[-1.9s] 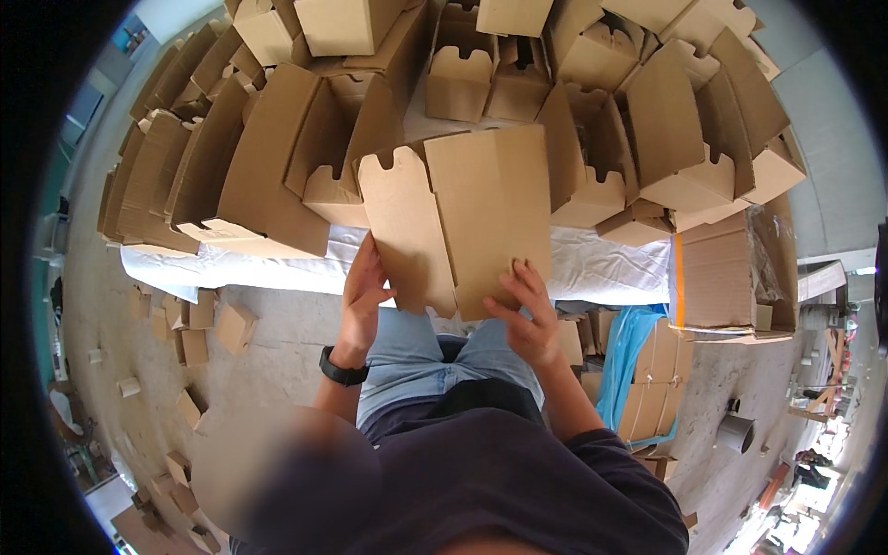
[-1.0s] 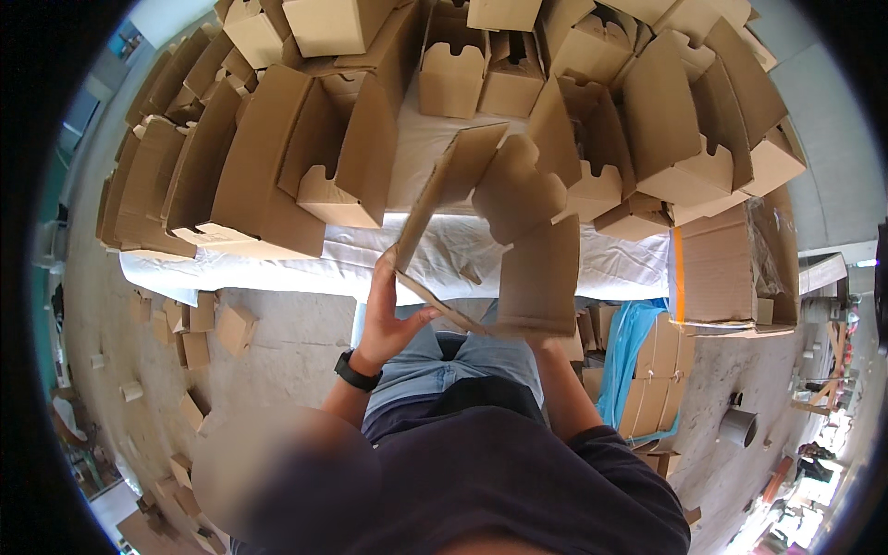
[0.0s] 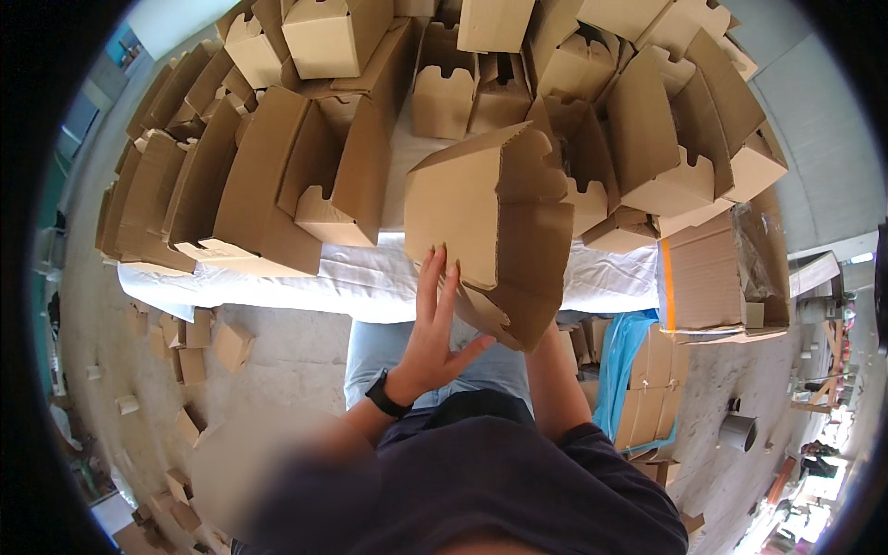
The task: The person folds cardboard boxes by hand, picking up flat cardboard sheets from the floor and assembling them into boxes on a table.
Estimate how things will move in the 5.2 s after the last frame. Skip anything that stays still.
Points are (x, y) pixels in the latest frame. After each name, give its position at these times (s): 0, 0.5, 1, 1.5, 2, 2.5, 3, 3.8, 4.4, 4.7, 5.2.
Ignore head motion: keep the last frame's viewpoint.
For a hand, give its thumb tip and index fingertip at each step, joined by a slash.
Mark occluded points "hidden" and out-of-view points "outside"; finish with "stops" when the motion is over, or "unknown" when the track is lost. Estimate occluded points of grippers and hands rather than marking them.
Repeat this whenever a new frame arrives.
brown cardboard box with notched flaps: (488, 229) (490, 242) (419, 233) (440, 251) (486, 229) (473, 197) (382, 237) (474, 192) (479, 185) (487, 193) (470, 209)
left hand: (490, 335)/(454, 262) (495, 345)/(421, 261) (350, 264)/(357, 229) (359, 250)/(383, 227) (383, 217)/(431, 210) (408, 236)/(467, 235) (384, 267)/(438, 255) (424, 257)/(484, 285) (480, 260)/(458, 206) (463, 257)/(440, 245) (462, 289)/(442, 279)
right hand: (520, 263)/(509, 237) (509, 253)/(507, 228) (578, 244)/(550, 207) (556, 278)/(529, 220) (632, 271)/(592, 193) (495, 303)/(552, 196) (415, 373)/(392, 352) (470, 253)/(522, 183) (491, 251)/(534, 184) (524, 223)/(538, 191) (500, 214)/(511, 173)

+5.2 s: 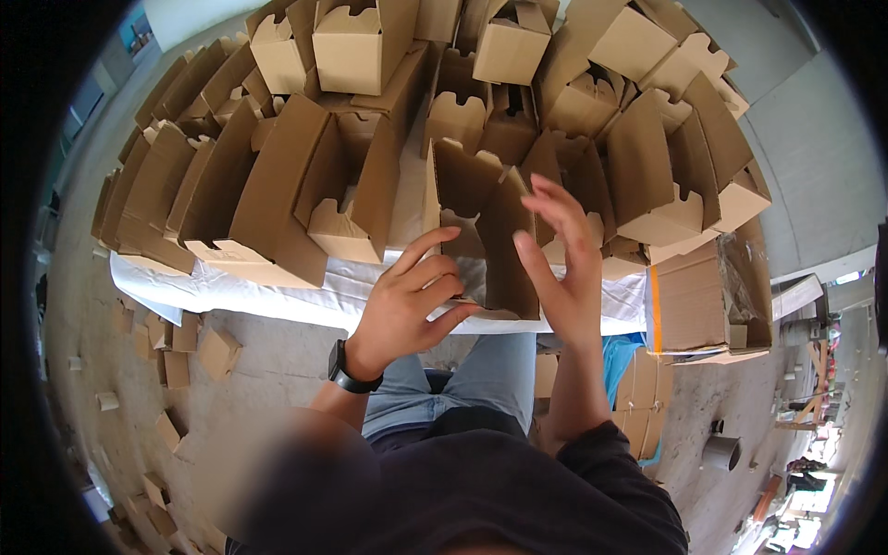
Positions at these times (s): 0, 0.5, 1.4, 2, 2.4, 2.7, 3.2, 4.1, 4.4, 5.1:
left hand: (471, 307)/(455, 297) (462, 311)/(441, 306) (468, 295)/(448, 286) (472, 286)/(461, 276) (470, 294)/(468, 285) (472, 297)/(465, 282) (493, 236)/(482, 186) (494, 255)/(477, 195) (487, 245)/(474, 197) (475, 205)/(472, 153)
right hand: (513, 239)/(526, 202) (532, 168)/(509, 138) (519, 170)/(496, 164) (513, 178)/(505, 165) (564, 209)/(555, 183) (507, 211)/(510, 159) (508, 230)/(500, 209) (529, 230)/(530, 185) (521, 228)/(519, 184) (497, 224)/(523, 184)

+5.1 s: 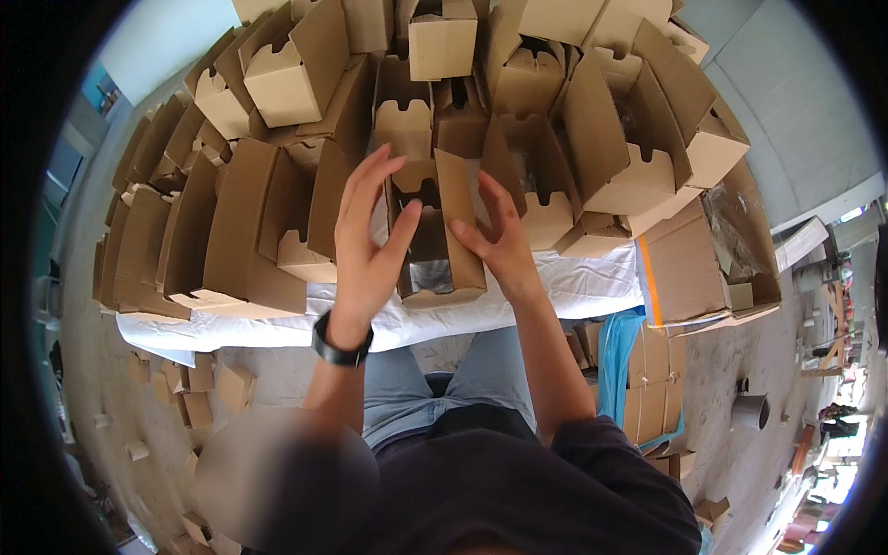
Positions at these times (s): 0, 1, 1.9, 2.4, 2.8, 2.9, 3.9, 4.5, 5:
left hand: (418, 211)/(404, 160) (423, 282)/(392, 217) (423, 270)/(390, 212) (425, 271)/(390, 215) (422, 275)/(385, 214) (421, 276)/(385, 215) (398, 286)/(407, 252) (410, 282)/(417, 253) (411, 280)/(389, 204)
right hand: (453, 224)/(478, 177) (461, 191)/(462, 175) (481, 232)/(479, 188) (455, 313)/(453, 301) (456, 311)/(466, 274) (455, 313)/(467, 271) (473, 307)/(467, 277) (478, 303)/(462, 310) (479, 316)/(463, 315)

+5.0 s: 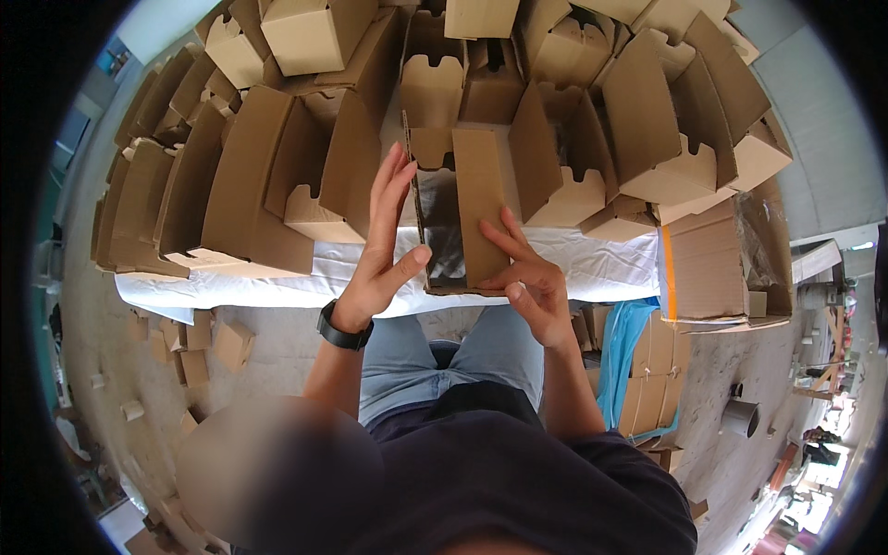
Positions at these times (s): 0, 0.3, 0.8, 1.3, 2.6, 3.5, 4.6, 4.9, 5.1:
left hand: (433, 248)/(415, 163) (437, 235)/(408, 147) (466, 242)/(444, 159) (411, 237)/(399, 148) (443, 247)/(406, 170) (399, 223)/(393, 169) (409, 209)/(404, 158) unknown
right hand: (502, 293)/(483, 289) (476, 296)/(470, 278) (479, 300)/(470, 284) (472, 282)/(472, 273) (479, 250)/(504, 208) (477, 244)/(511, 198) (507, 199)/(516, 162) (464, 264)/(492, 218) (456, 271)/(487, 226)

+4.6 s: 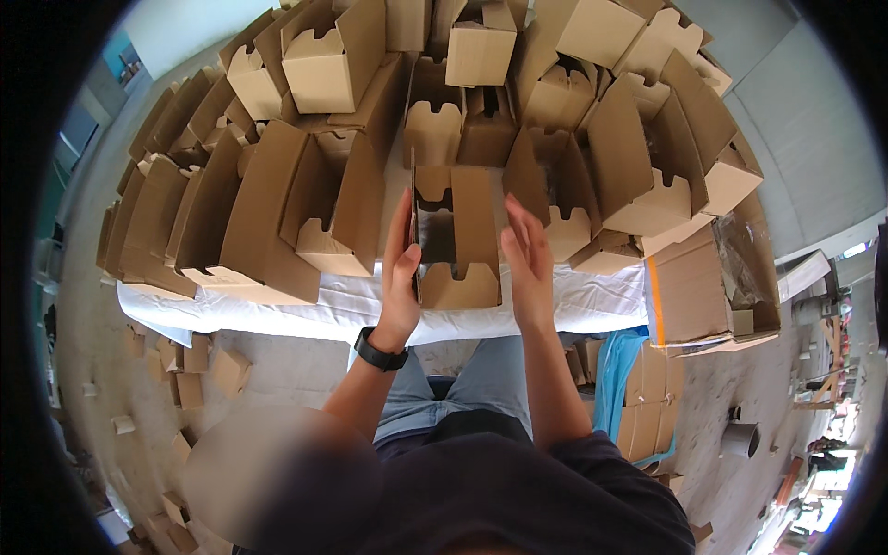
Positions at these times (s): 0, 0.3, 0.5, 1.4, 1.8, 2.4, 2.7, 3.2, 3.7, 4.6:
brown cardboard box with notched flaps: (457, 237) (456, 238) (455, 240) (457, 245) (456, 243) (454, 244) (453, 243) (451, 226) (445, 210) (450, 210)
right hand: (501, 236)/(509, 203) (462, 296)/(488, 254) (455, 302)/(483, 261) (508, 302)/(476, 293) (496, 289)/(469, 281) (443, 317)/(453, 312) (431, 312)/(444, 312) (511, 226)/(483, 192) (461, 180)/(468, 141) (455, 133)/(450, 133)

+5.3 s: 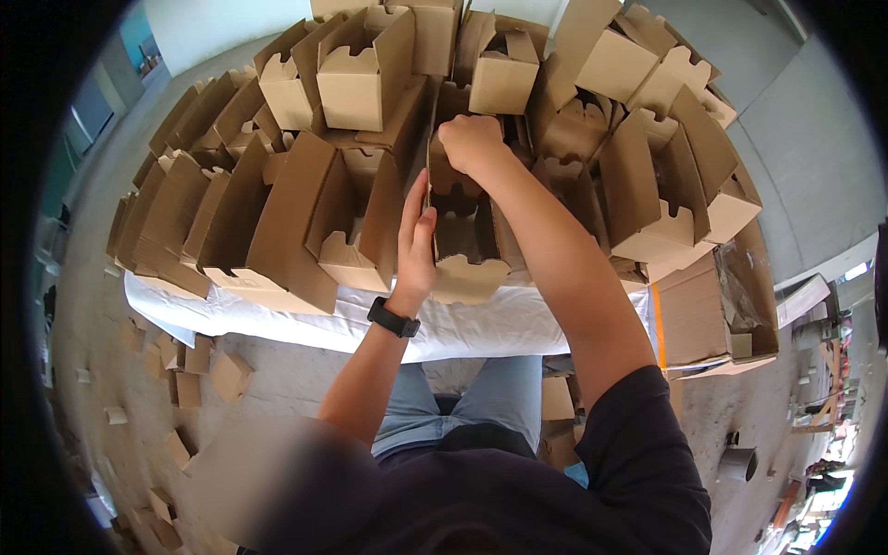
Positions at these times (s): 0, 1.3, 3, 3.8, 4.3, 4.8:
right hand: (459, 146)/(456, 149) (501, 211)/(493, 195) (490, 275)/(491, 259) (489, 267)/(494, 258) (484, 267)/(498, 253) (447, 277)/(448, 250)

